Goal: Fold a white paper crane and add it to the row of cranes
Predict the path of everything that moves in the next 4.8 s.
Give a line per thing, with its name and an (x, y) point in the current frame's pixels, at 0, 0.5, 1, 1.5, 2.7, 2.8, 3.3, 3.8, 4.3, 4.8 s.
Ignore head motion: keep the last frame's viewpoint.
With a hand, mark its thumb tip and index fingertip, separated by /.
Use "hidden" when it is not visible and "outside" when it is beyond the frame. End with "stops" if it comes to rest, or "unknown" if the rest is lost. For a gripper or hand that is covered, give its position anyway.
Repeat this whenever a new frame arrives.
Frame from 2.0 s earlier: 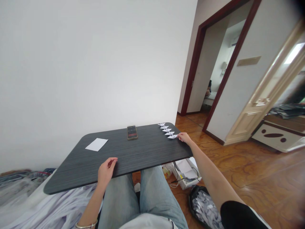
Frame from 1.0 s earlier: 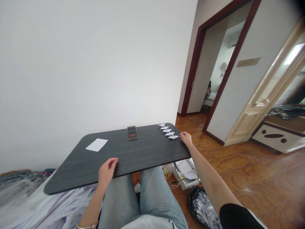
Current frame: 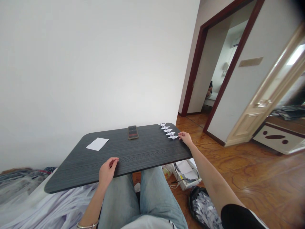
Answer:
white square paper sheet: (98, 144) (98, 144) (98, 144) (98, 144) (98, 144) (98, 144) (97, 144) (108, 145) (124, 150) (130, 153)
left hand: (117, 160)/(119, 160) (118, 160)/(119, 160) (116, 161)/(118, 159) (120, 162)/(116, 155) (121, 160)/(117, 152) (118, 156)/(113, 150) (105, 148)/(97, 146) (109, 154)/(107, 148) (123, 163)/(123, 154) (124, 161)/(127, 159)

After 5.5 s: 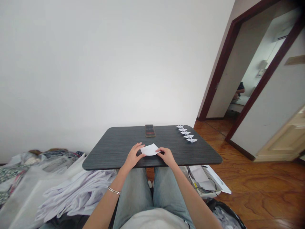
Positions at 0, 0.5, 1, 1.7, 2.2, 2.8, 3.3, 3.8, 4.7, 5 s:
white square paper sheet: (150, 149) (150, 152) (151, 150) (154, 154) (155, 155) (157, 156) (153, 160) (152, 162) (150, 171) (151, 170)
left hand: (145, 155)/(145, 147) (143, 156)/(144, 151) (144, 155)/(145, 156) (145, 162)/(147, 162) (144, 165)/(143, 163) (146, 163)/(142, 170) (150, 167)/(150, 158) (151, 163)/(146, 167) (150, 163)/(147, 162) (149, 162)/(145, 162)
right hand: (157, 153)/(155, 152) (159, 155)/(158, 154) (159, 156)/(158, 156) (162, 160)/(164, 159) (164, 161)/(166, 162) (168, 157)/(168, 162) (162, 161)/(165, 166) (161, 162)/(163, 168) (159, 165)/(164, 171) (161, 162)/(162, 157)

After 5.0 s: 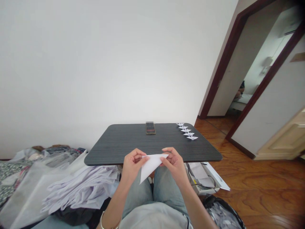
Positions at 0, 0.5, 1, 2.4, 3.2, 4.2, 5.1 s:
white square paper sheet: (151, 164) (153, 164) (154, 165) (156, 167) (155, 164) stops
left hand: (150, 157)/(145, 157) (150, 158)/(146, 159) (152, 158)/(150, 159) (154, 174)/(149, 162) (150, 158)/(145, 163) stops
right hand: (161, 157)/(162, 153) (163, 154)/(163, 156) (164, 154)/(164, 154) (165, 153)/(165, 155) (165, 152)/(165, 154) (167, 152)/(166, 152) (169, 150)/(168, 154)

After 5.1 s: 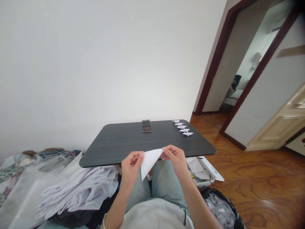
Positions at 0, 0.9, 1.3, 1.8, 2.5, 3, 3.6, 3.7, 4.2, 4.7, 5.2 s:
white square paper sheet: (150, 160) (149, 160) (150, 160) (151, 162) (149, 162) (149, 164) (150, 164) (150, 165) (150, 151) (150, 157) (150, 154)
left hand: (144, 155)/(143, 154) (143, 156)/(143, 154) (144, 156)/(144, 155) (146, 156)/(145, 154) (146, 157)/(145, 154) (147, 157)/(145, 155) (148, 158)/(147, 156) (148, 159)/(148, 156) (148, 158)/(145, 159) (147, 158)/(144, 162) (142, 154)/(138, 152)
right hand: (163, 148)/(162, 152) (164, 146)/(163, 150) (162, 148)/(160, 152) (160, 149)/(161, 155) (165, 147)/(162, 148) (167, 150)/(165, 150) (162, 152)/(161, 154) (159, 154)/(160, 158) (162, 148)/(162, 153) (153, 156)/(154, 159) (153, 154)/(155, 159)

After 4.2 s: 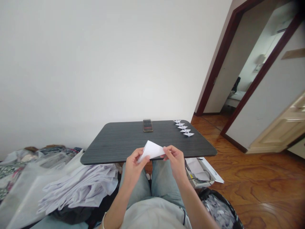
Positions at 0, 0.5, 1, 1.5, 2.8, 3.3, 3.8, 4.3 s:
left hand: (150, 157)/(147, 158) (148, 157)/(145, 161) (144, 153)/(140, 150) (141, 151)/(135, 152) (134, 148)/(133, 145) (140, 150)/(138, 149) (139, 150)/(138, 152) (140, 151)/(139, 149)
right hand: (164, 148)/(164, 153) (155, 155)/(155, 158) (155, 153)/(156, 158) (156, 152)/(157, 157) stops

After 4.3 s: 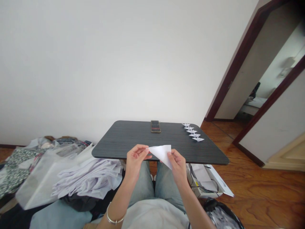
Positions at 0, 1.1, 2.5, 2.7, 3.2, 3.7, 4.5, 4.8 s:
left hand: (150, 149)/(148, 148) (147, 149)/(143, 147) (148, 149)/(147, 148) (148, 149)/(148, 149) (149, 149)/(148, 150) (150, 151)/(148, 149) (154, 156)/(148, 155) (153, 152)/(147, 153)
right hand: (168, 152)/(165, 155) (168, 153)/(166, 156) (168, 153)/(166, 156) (169, 153)/(165, 156) (169, 154)/(166, 156) (169, 153)/(166, 154) (168, 152)/(169, 147) (165, 153)/(164, 150)

